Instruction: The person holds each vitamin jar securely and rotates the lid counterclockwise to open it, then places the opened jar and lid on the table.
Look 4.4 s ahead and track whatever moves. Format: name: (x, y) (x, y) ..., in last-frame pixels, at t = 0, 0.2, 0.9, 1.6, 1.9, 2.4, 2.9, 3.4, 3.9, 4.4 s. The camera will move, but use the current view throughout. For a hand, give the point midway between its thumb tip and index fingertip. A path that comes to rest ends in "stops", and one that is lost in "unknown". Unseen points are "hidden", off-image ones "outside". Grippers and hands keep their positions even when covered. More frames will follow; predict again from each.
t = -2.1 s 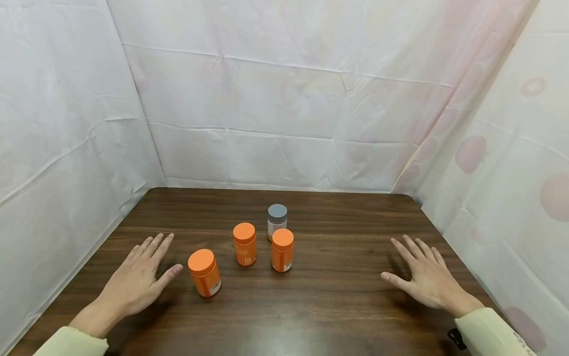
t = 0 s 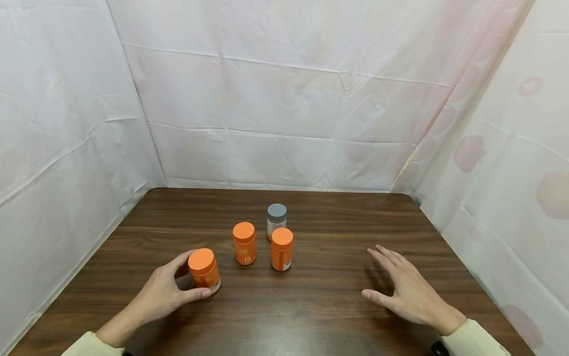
orange vitamin jar: (206, 277) (206, 277) (206, 277) (206, 277) (209, 276) (217, 281) (227, 285) (235, 289) (245, 292) (254, 293)
orange jar lid: (202, 260) (202, 260) (201, 260) (201, 260) (206, 261) (216, 263) (228, 268) (239, 272) (251, 275) (264, 278)
left hand: (203, 273) (206, 272) (207, 275) (208, 277) (212, 277) (221, 280) (232, 285) (241, 290) (252, 293) (263, 297)
right hand: (367, 272) (365, 273) (357, 278) (350, 280) (349, 280) (346, 280) (343, 281) (341, 282) (339, 283) (336, 283)

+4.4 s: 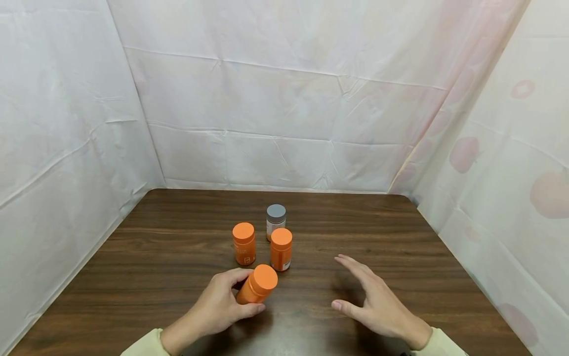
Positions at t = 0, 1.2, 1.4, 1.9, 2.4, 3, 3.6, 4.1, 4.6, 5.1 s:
orange vitamin jar: (254, 292) (272, 293) (275, 293) (283, 293) stops
orange jar lid: (264, 278) (287, 283) (291, 285) (300, 285) stops
left hand: (263, 296) (283, 302) (285, 303) (291, 306) stops
right hand: (334, 282) (316, 285) (313, 287) (308, 287) (302, 287) (297, 288) stops

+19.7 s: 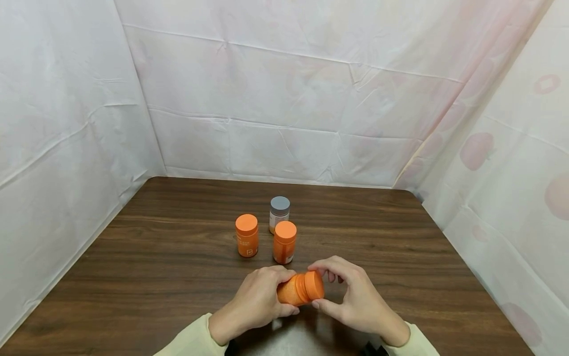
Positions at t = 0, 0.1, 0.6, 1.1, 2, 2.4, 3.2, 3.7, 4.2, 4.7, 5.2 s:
orange vitamin jar: (291, 291) (291, 291) (290, 288) (288, 286) (280, 283) (274, 280) (265, 275) (257, 270) (248, 264) (242, 259) (235, 252)
orange jar lid: (315, 285) (316, 285) (318, 283) (321, 280) (325, 273) (327, 269) (338, 253) (344, 245) (353, 239) (359, 242) (360, 245)
left hand: (298, 304) (298, 303) (296, 300) (292, 298) (284, 293) (280, 291) (270, 283) (262, 277) (253, 270) (246, 263) (238, 255)
right hand: (310, 290) (310, 290) (314, 288) (317, 287) (321, 278) (325, 273) (340, 258) (345, 250) (354, 243) (360, 245) (363, 251)

